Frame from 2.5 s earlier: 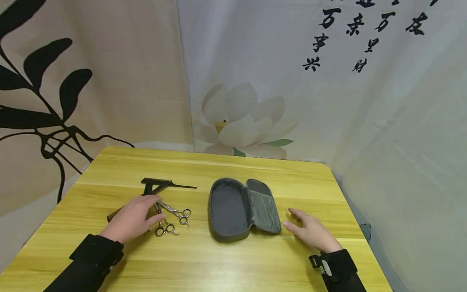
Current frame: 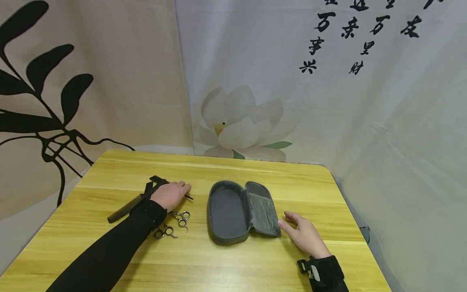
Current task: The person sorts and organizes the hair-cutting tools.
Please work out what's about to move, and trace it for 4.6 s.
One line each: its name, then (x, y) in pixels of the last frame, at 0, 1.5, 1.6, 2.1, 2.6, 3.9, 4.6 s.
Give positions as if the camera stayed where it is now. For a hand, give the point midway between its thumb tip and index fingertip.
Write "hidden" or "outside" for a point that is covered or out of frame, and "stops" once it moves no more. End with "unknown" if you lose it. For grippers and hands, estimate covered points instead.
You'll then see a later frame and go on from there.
black rat-tail comb: (166, 184) (202, 182) (205, 182) (218, 184) (241, 192) (267, 191) (268, 191)
left hand: (182, 192) (208, 200) (210, 201) (226, 208) (247, 222) (234, 192) (233, 190)
right hand: (279, 216) (283, 212) (284, 210) (272, 213) (252, 224) (259, 221) (260, 219)

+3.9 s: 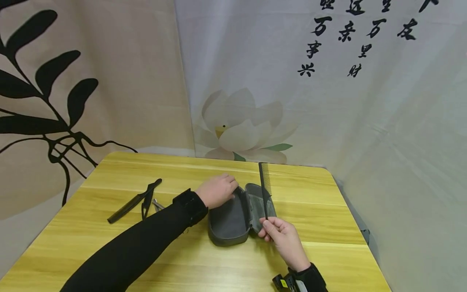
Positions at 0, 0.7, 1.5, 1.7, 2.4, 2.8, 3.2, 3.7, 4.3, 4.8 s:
gray zippered case: (242, 214) (240, 215) (235, 211) (235, 212) (238, 220) (239, 219) (230, 211) stops
black rat-tail comb: (264, 191) (266, 191) (273, 191) (273, 191) (277, 190) (271, 189) (252, 204) (259, 205) (249, 209) (249, 210)
left hand: (233, 193) (233, 191) (216, 200) (214, 211) (235, 238) (230, 233) (224, 227) (229, 232) stops
right hand: (257, 222) (259, 220) (264, 219) (264, 218) (270, 213) (270, 212) (270, 216) (271, 213) (259, 224) (259, 234)

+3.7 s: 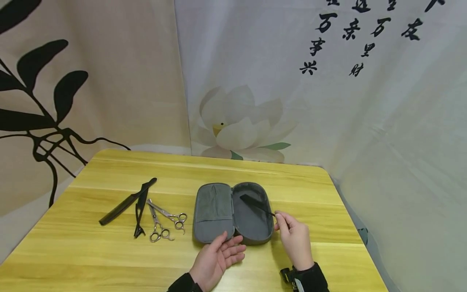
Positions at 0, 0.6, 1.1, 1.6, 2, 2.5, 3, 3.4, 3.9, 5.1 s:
black rat-tail comb: (259, 206) (249, 210) stops
left hand: (228, 233) (228, 233) (229, 234) (230, 235) (230, 235) (228, 235) (230, 244) (228, 249) (165, 222) (134, 229)
right hand: (271, 214) (259, 225) (260, 235) (257, 240) (258, 240) (258, 240) (258, 240) (257, 238) (260, 233) (277, 221)

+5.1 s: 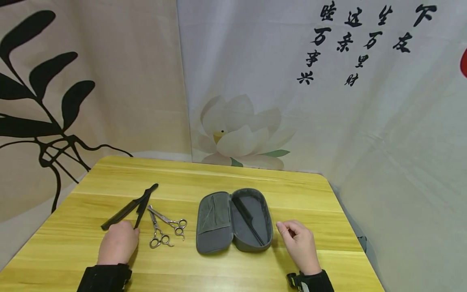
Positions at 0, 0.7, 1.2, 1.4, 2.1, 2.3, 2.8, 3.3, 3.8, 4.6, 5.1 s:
black rat-tail comb: (142, 208) (145, 193) (169, 180) (201, 186) (252, 209) (255, 213) (272, 203) (277, 204) (265, 199) (254, 207) (253, 215)
left hand: (133, 234) (131, 217) (162, 210) (190, 215) (242, 237) (245, 244) (240, 253) (226, 247) (201, 230) stops
right hand: (275, 228) (275, 228) (274, 229) (273, 229) (242, 233) (239, 238) (257, 223) (257, 223) (257, 222) (259, 227) (248, 238)

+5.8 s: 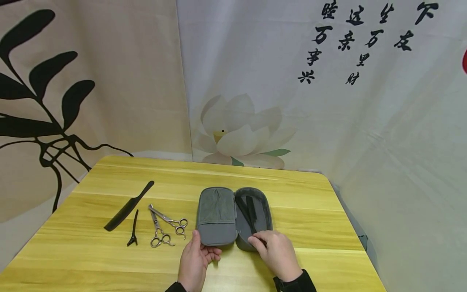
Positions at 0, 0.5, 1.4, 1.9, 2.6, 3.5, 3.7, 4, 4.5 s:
left hand: (201, 231) (201, 232) (202, 231) (202, 231) (196, 227) (197, 226) (196, 226) (197, 226) (189, 219)

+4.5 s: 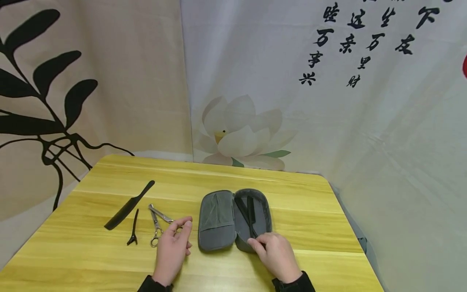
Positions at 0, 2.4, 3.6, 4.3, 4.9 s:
wide black comb with handle: (130, 205) hidden (207, 217) (224, 231) (225, 232)
right hand: (248, 244) (269, 229) (264, 228) (258, 234) (250, 244)

